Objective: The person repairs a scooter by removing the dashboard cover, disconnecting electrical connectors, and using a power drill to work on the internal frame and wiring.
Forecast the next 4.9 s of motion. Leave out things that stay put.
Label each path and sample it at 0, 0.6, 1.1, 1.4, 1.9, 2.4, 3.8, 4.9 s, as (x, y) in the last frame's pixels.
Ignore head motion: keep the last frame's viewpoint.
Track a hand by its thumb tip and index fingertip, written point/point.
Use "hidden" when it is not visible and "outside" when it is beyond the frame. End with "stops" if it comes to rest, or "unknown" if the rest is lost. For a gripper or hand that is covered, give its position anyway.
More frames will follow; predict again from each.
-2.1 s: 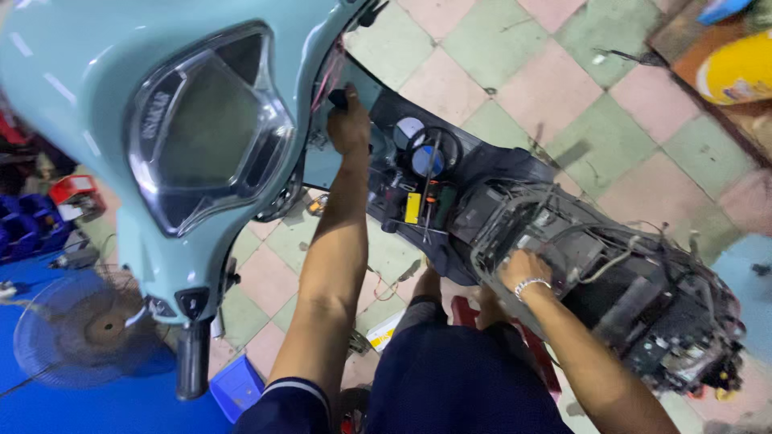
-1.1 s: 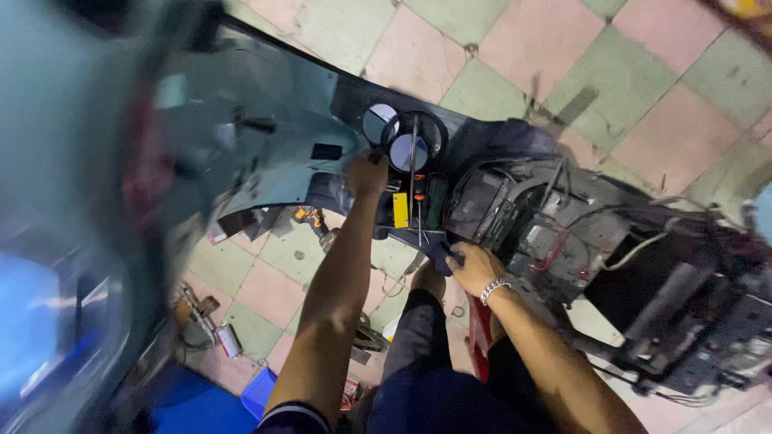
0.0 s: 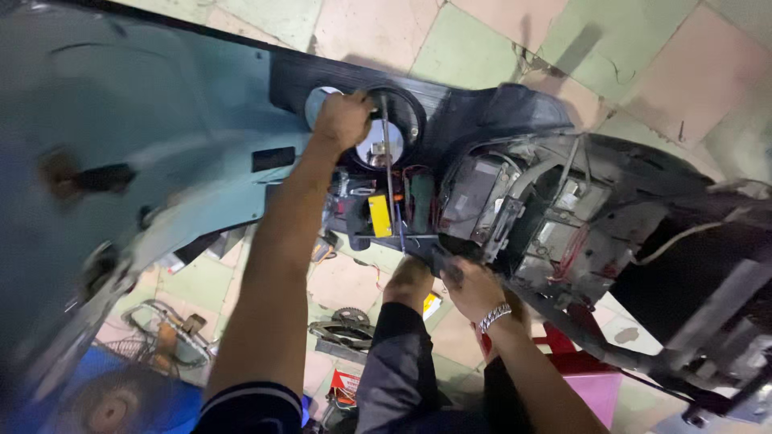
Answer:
left hand: (366, 120)/(364, 110) (316, 329)/(334, 361) outside outside outside outside outside outside
right hand: (442, 272)/(448, 263) (317, 369)/(307, 341) outside/(89, 407) outside/(151, 401) outside (338, 429)/(297, 393) (117, 194)/outside (92, 64)/(92, 43)

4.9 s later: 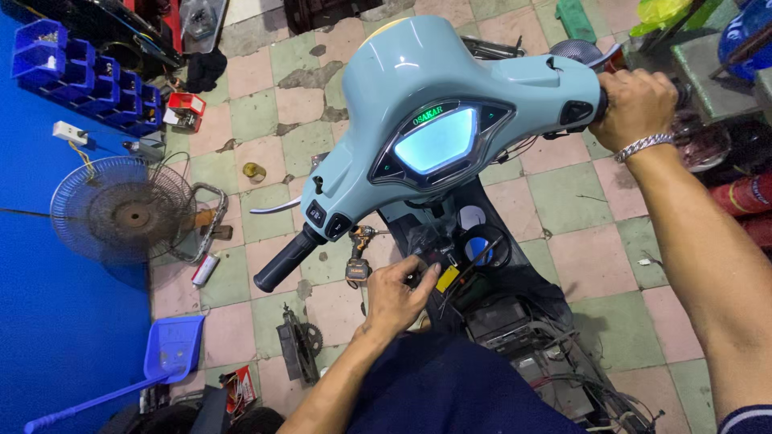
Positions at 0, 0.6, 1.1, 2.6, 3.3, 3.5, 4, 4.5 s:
left hand: (438, 268)/(424, 277) (440, 269)/(429, 275) (437, 271)/(426, 276) (552, 407)/(540, 415) outside outside outside outside
right hand: (590, 104)/(604, 102) (595, 101)/(608, 93) (609, 143)/(610, 126) outside outside outside outside outside

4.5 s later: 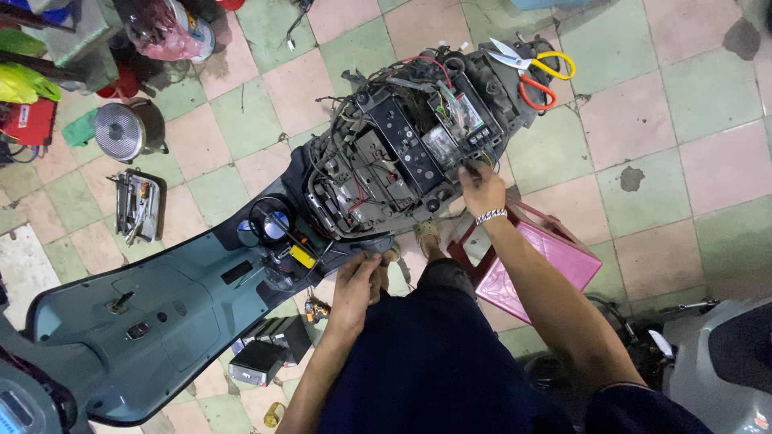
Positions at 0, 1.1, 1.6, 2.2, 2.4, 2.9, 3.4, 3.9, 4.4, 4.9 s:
light blue dashboard cover with display: (24, 398) (24, 398) (24, 398) (24, 398) (24, 398) (24, 398) (24, 398) (124, 415) (201, 421) outside
left hand: (376, 255)/(386, 263) (373, 257)/(375, 269) (371, 256)/(377, 266) (361, 261)/(368, 271) (360, 261)/(367, 270) (331, 276)/(341, 281) outside outside outside outside
right hand: (462, 170)/(468, 163) (469, 157)/(474, 151) (460, 154)/(467, 153) (466, 154)/(471, 153) (463, 156)/(472, 152) (416, 164)/(431, 140) (206, 404)/(211, 390) (138, 431)/(140, 402) (192, 429)/(196, 432) outside

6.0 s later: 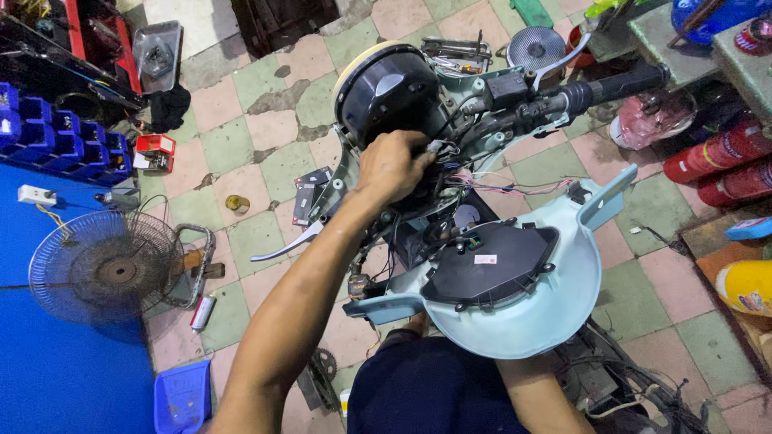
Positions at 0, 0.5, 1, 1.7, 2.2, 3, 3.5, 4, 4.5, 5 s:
light blue dashboard cover with display: (501, 275) (497, 270) (476, 241) (424, 117) (417, 33) stops
black throttle grip: (627, 82) (627, 82) (627, 82) (627, 82) (627, 82) (599, 20) (606, 26) (604, 23) (597, 18) hidden
left hand: (432, 157)/(429, 142) (429, 154)/(423, 140) (464, 322)/(450, 307) (374, 70)/(353, 74) (332, 37)/(314, 43) (438, 202)/(431, 212) (447, 209)/(439, 216) (448, 213)/(439, 219) (449, 215)/(442, 222) (417, 241)/(424, 244)
right hand: (508, 243)/(478, 231) (508, 239)/(473, 227) (507, 240)/(469, 228) (490, 150)/(450, 147) (498, 104)/(511, 98) (584, 28)/(578, 3) (589, 36)/(591, 8) (587, 41)/(586, 4) (575, 38)/(580, 2) (477, 271)/(480, 260)

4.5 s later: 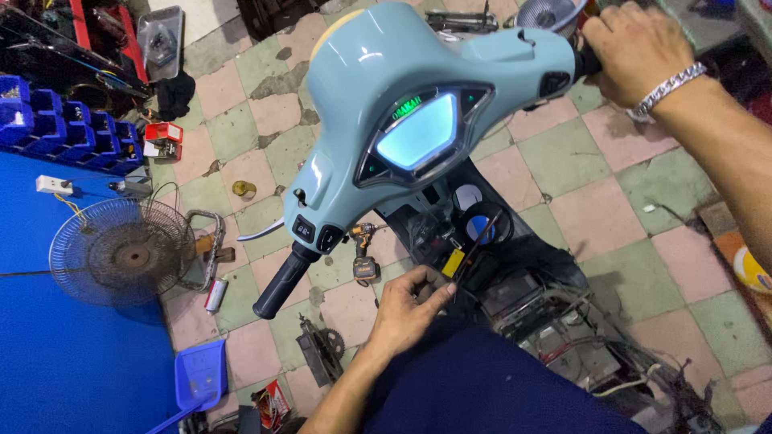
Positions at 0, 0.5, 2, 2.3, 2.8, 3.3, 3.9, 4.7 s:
left hand: (451, 288)/(443, 292) (418, 288)/(425, 289) outside outside outside outside outside outside
right hand: (589, 83)/(596, 47) (482, 325)/(484, 310) outside outside outside outside outside outside

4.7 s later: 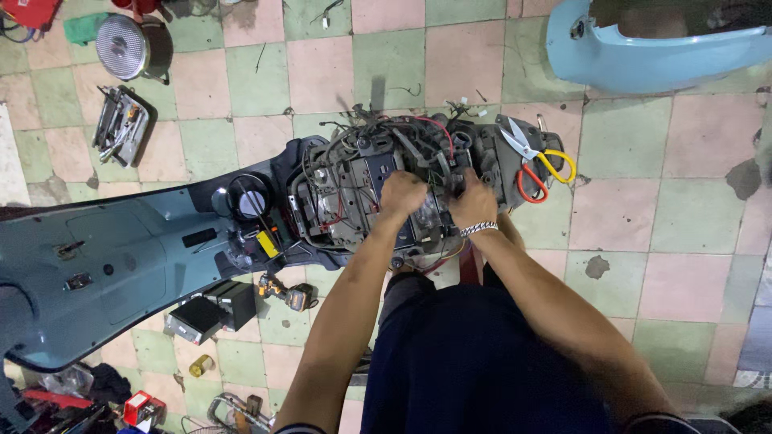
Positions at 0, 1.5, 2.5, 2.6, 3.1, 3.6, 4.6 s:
left hand: (422, 186)/(417, 187) (440, 221)/(434, 218) (434, 213)/(428, 205) (433, 212)/(427, 204) (436, 212)/(428, 201) (441, 217)/(434, 209) (442, 220)/(432, 219)
right hand: (449, 194)/(463, 178) (440, 248)/(441, 249) (448, 235)/(442, 231) (440, 245)/(434, 240) (446, 223)/(438, 223) (438, 233)/(431, 236) (444, 253)/(437, 248)

